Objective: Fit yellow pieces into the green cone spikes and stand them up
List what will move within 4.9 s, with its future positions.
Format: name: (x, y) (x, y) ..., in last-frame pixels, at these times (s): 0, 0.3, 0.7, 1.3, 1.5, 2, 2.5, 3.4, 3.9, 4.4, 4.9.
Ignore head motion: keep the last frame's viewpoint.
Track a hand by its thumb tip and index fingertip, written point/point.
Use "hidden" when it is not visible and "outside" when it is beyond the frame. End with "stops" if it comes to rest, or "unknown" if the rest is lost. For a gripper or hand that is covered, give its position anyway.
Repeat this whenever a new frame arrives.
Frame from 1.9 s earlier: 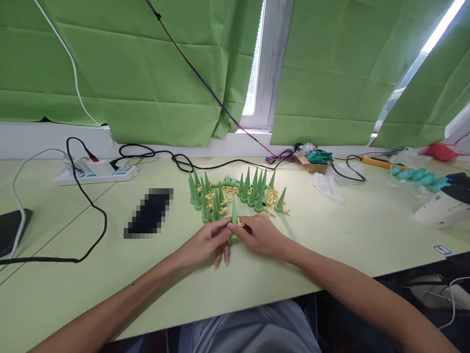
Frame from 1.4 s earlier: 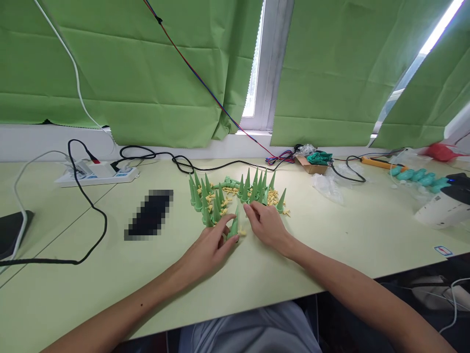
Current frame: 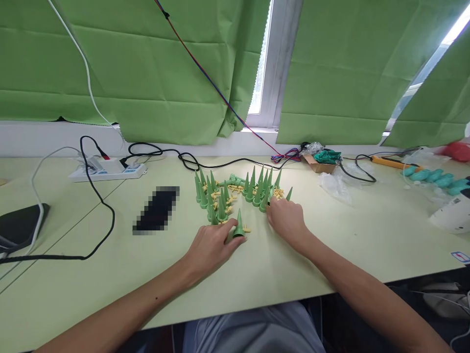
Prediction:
small yellow plastic piece: hidden hidden hidden hidden hidden hidden (235, 231) (249, 209) (245, 212) stops
left hand: (242, 237)/(236, 230) (242, 238)/(238, 226) (243, 238)/(239, 229) (238, 232)/(237, 228) (238, 231)/(236, 227) (235, 224)/(234, 224) (235, 223)/(233, 235) (239, 227)/(240, 226) (243, 235)/(245, 232) (245, 239)/(246, 235) (245, 245)/(247, 239)
right hand: (270, 207)/(275, 212) (274, 208)/(275, 208) (275, 210)/(274, 214) (274, 220)/(270, 225) (261, 224)/(261, 228) (240, 233)/(245, 238) (236, 234)/(237, 231) (250, 213)/(247, 213) (246, 217)/(243, 215) stops

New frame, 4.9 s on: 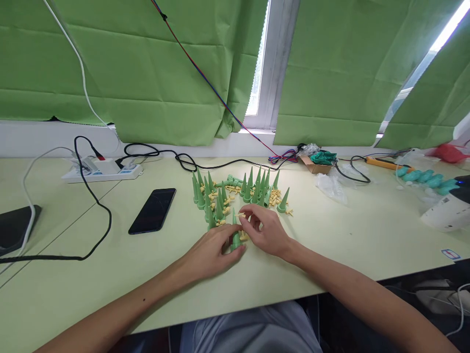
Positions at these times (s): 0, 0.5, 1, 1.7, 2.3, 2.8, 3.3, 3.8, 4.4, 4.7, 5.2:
green cone spike: (235, 232) (231, 224) stops
small yellow plastic piece: (243, 238) (239, 222) (237, 219) (235, 219) (235, 221) (233, 220) (233, 223) (233, 221) (234, 221) stops
left hand: (243, 245)/(245, 239) (236, 232)/(239, 215) (235, 232)/(238, 213) (234, 231)/(237, 213) (234, 232)/(238, 216) (233, 230)/(236, 215) (233, 232)/(237, 218) (233, 230)/(237, 215) (233, 231)/(238, 217) stops
right hand: (243, 219)/(240, 217) (250, 214)/(250, 220) (248, 216)/(245, 220) (240, 222)/(237, 221) (239, 222)/(243, 228) (239, 220)/(241, 225) (239, 222)/(249, 232) (238, 227)/(236, 223) (237, 225)/(238, 224) (239, 225)/(240, 227) (238, 221)/(252, 232)

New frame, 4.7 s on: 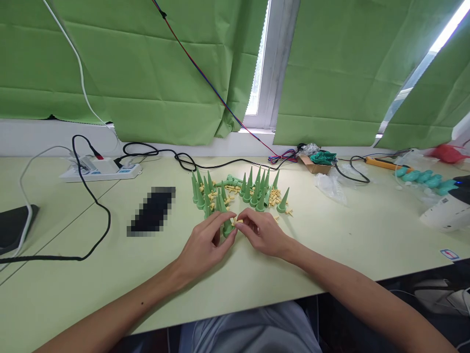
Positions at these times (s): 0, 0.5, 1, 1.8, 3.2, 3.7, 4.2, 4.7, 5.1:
right hand: (238, 225)/(239, 227) (238, 220)/(252, 232) (239, 225)/(237, 223) (238, 224)/(241, 229) (240, 223)/(239, 223) (241, 222)/(241, 226) (239, 224)/(240, 225) (239, 225)/(240, 227) (240, 225)/(243, 230)

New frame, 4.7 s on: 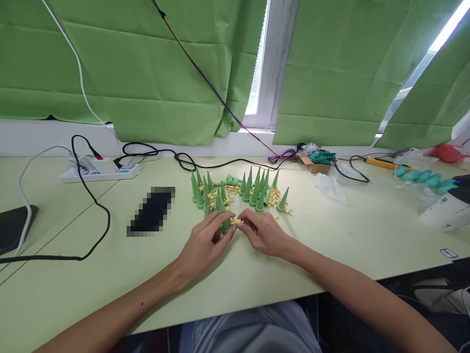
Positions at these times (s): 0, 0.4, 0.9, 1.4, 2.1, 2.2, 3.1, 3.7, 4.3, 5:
green cone spike: (225, 223) (225, 223) (226, 223) (226, 223) (227, 223) (227, 223) (231, 226) (231, 226) (236, 237) (248, 216)
small yellow plastic piece: (233, 222) (232, 222) (233, 222) (233, 222) (233, 222) (233, 222) (237, 233) (237, 235) hidden hidden
small yellow plastic piece: (237, 222) (238, 222) (238, 222) (237, 222) (237, 222) (237, 222) (239, 234) (238, 236) hidden hidden
left hand: (232, 228)/(236, 216) (232, 229)/(236, 217) (231, 229)/(236, 218) (231, 229)/(236, 218) (232, 229)/(237, 218) (232, 229)/(237, 218) (241, 234)/(241, 223) (239, 237)/(240, 225) (239, 248)/(242, 214) (228, 228)/(218, 243)
right hand: (239, 225)/(240, 227) (240, 225)/(243, 230) (240, 225)/(244, 232) (239, 226)/(245, 232) (240, 224)/(247, 234) (240, 225)/(247, 234) (234, 239)/(239, 236) (234, 239)/(239, 237) (235, 230)/(246, 234) (250, 205)/(255, 218)

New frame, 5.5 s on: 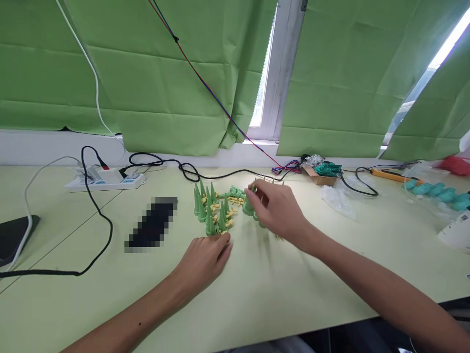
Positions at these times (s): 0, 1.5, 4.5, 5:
green cone spike: (249, 204) (225, 194) hidden (222, 191)
right hand: (248, 191)/(251, 200) (225, 184)/(225, 187) unknown

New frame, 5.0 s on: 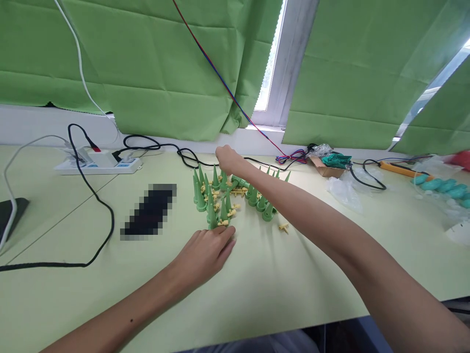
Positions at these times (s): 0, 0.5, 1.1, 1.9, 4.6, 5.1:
left hand: (232, 240)/(229, 247) (233, 239)/(232, 243) (234, 239)/(234, 231) (233, 240)/(234, 234) stops

